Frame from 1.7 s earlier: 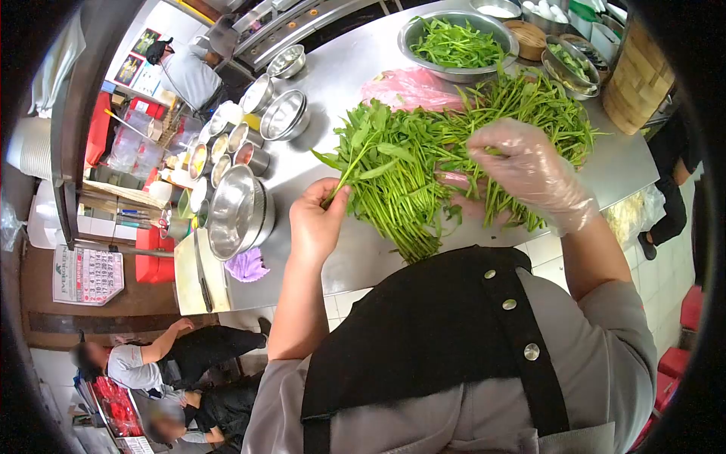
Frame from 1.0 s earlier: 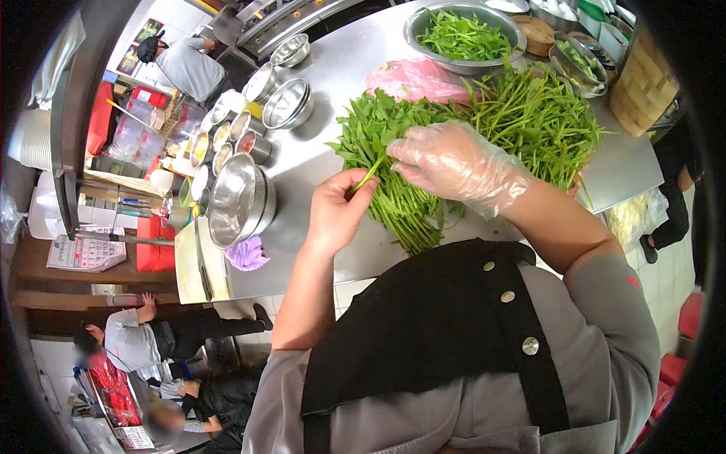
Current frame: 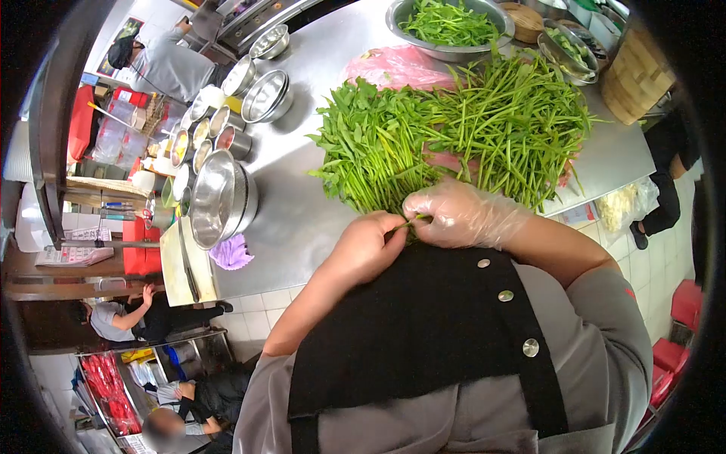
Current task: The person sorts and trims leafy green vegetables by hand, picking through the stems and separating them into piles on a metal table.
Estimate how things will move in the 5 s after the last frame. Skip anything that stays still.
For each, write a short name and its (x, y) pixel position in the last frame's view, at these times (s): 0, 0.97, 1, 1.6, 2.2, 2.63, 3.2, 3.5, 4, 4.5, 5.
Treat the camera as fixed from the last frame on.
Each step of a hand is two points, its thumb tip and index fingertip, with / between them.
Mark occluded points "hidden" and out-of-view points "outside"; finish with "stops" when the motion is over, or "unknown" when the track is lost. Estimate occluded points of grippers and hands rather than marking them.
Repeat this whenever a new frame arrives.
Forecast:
leafy green stalk: hidden hidden hidden (338, 185) (387, 211) (404, 220) hidden hidden hidden hidden hidden
handful of plucked green leaves: hidden (496, 230) (495, 229) (464, 219) (407, 211) (409, 225) (471, 225) (497, 237) outside hidden hidden
left hand: (403, 234)/(404, 228) (344, 154)/(337, 158) (344, 166)/(337, 171) (345, 188)/(348, 194) (373, 207)/(377, 211) (394, 213)/(394, 218) (478, 90)/(474, 51) (368, 137)/(360, 127) (318, 237)/(317, 238) (314, 236)/(315, 237) (398, 201)/(361, 176)
right hand: (422, 225)/(424, 220) (483, 209)/(483, 214) (485, 208)/(485, 215) (452, 212)/(455, 209) (407, 214)/(397, 198) (411, 225)/(410, 211) (447, 188)/(443, 186) (488, 230)/(491, 221) outside (461, 17)/(460, 24) (446, 216)/(452, 217)

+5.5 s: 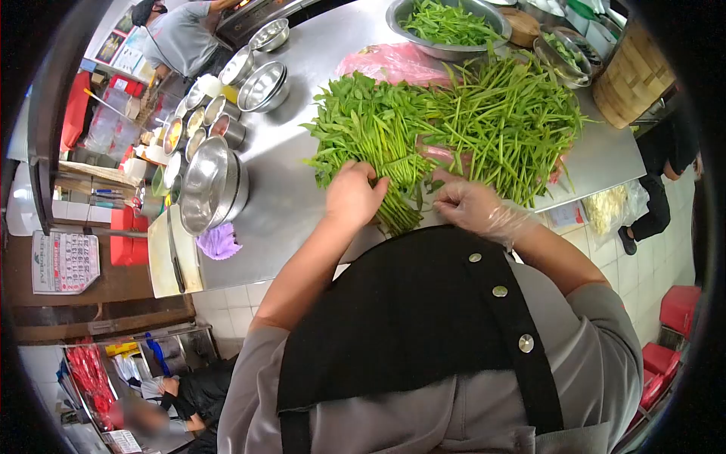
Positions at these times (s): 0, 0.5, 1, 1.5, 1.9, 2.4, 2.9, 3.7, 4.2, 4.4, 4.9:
leafy green stalk: hidden (361, 153) (392, 181) hidden hidden hidden hidden hidden hidden hidden hidden
leafy green stalk: hidden hidden hidden hidden hidden (328, 127) (350, 135) (377, 168) (382, 178) (401, 194) hidden
left hand: (383, 178)/(367, 179) (350, 183)/(348, 182) (375, 201)/(375, 197) (403, 123)/(399, 114) (373, 159)/(355, 158) (307, 135)/(305, 129) (313, 158)/(311, 148) (353, 178)/(351, 170) (363, 187)/(360, 180) (385, 206)/(384, 201) (389, 114)/(383, 85)
right hand: (439, 209)/(441, 208) (445, 178)/(446, 178) (422, 179)/(417, 169) (463, 164)/(468, 169) (463, 191)/(470, 194) (457, 181)/(461, 184) (466, 115)/(462, 116) (407, 168)/(409, 167) (412, 181)/(408, 176) (418, 185)/(419, 182) (440, 190)/(443, 193)

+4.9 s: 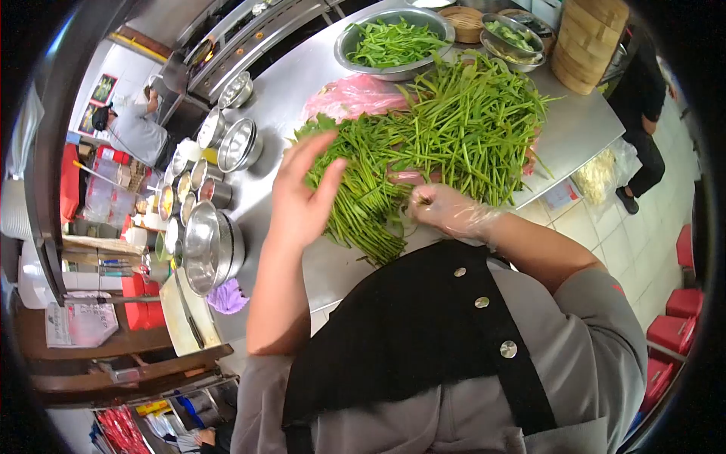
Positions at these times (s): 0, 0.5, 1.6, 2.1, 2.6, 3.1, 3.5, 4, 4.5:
leafy green stalk: hidden (313, 189) (349, 223) (347, 213) (348, 226) hidden hidden hidden hidden
leafy green stalk: hidden hidden hidden hidden hidden hidden hidden (307, 196) (339, 210)
handful of plucked green leaves: hidden hidden hidden (400, 174) (375, 216) hidden hidden hidden hidden
left hand: (339, 163)/(329, 136) (310, 211)/(307, 211) (335, 238)/(344, 239) (315, 240)/(324, 245) (327, 241)/(334, 247) (333, 184)/(334, 166) (326, 202)/(319, 205) (291, 211)/(301, 214) (315, 213)/(322, 222)
right hand: (412, 215)/(416, 217) (418, 210)/(423, 209) (372, 219)/(384, 212) (387, 182)/(381, 175) (372, 223)/(372, 216) (407, 204)/(406, 203) (435, 204)/(435, 207) (411, 201)/(412, 202) (365, 209)/(357, 196)

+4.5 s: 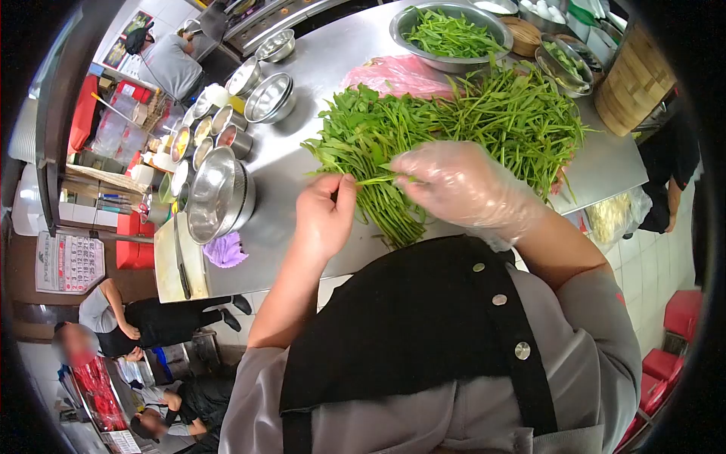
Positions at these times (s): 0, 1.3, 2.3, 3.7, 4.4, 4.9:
leafy green stalk: hidden hidden hidden (351, 162) (278, 114) (342, 149)
handful of plucked green leaves: hidden (453, 237) (400, 170) (467, 217) (483, 209) (442, 151)
left hand: (350, 178)/(352, 188) (376, 172)/(364, 175) (354, 173)/(348, 183) (355, 184)/(349, 187) (246, 167)/(248, 156) (286, 183)/(290, 178)
right hand: (408, 183)/(403, 168) (439, 216)/(437, 218) (404, 172)/(405, 160) (461, 193)/(468, 204) (466, 161)/(468, 173) (410, 159)/(407, 154)

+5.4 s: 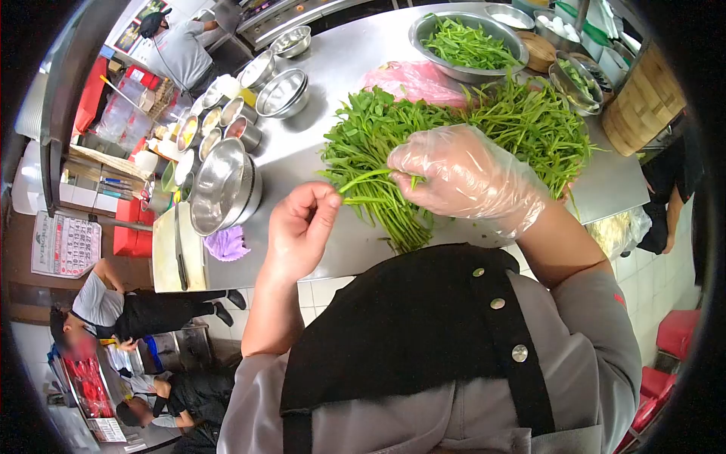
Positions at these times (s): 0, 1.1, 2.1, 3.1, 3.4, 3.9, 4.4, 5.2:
leafy green stalk: (369, 177) (376, 216) hidden hidden hidden hidden hidden hidden
handful of plucked green leaves: (415, 180) (407, 214) (492, 240) (475, 39) hidden hidden hidden hidden
left hand: (337, 201)/(336, 204) (367, 224)/(373, 217) (334, 159)/(326, 143) (284, 216)/(282, 215) (286, 216)/(284, 217) (286, 217)/(284, 216) (338, 188)/(337, 200) (317, 180)/(320, 184)
right hand: (406, 175)/(407, 168) (408, 216)/(405, 206) (492, 205)/(494, 216) (468, 3)/outside (452, 139)/(460, 146) (431, 221)/(438, 222) (445, 237)/(450, 237) (414, 231)/(421, 229)

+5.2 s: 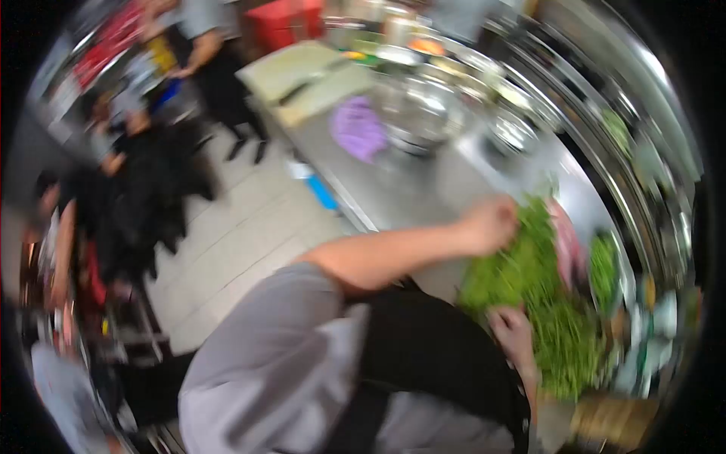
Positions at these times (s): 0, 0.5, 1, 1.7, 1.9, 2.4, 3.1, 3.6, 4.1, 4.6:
leafy green stalk: hidden (521, 225) (523, 281) (502, 304) (502, 310) hidden hidden hidden hidden hidden
leafy green stalk: hidden hidden hidden hidden hidden hidden hidden (556, 217) (551, 285) (526, 296)
left hand: (510, 226)/(507, 228) (499, 221)/(496, 226) (508, 272)/(502, 274) (496, 308)/(494, 302) (496, 310)/(496, 307) (529, 324)/(531, 321) (507, 275)/(494, 266) (531, 212)/(530, 211) (530, 267)/(527, 264) (517, 287)/(517, 282)
right hand: (494, 316)/(495, 320) (521, 323)/(519, 326) (531, 302)/(537, 296) (509, 312)/(507, 315) (506, 320)/(507, 323) (528, 320)/(522, 320) (506, 341)/(496, 346) (506, 333)/(501, 337) (557, 317)/(562, 311) (552, 308)/(550, 310)

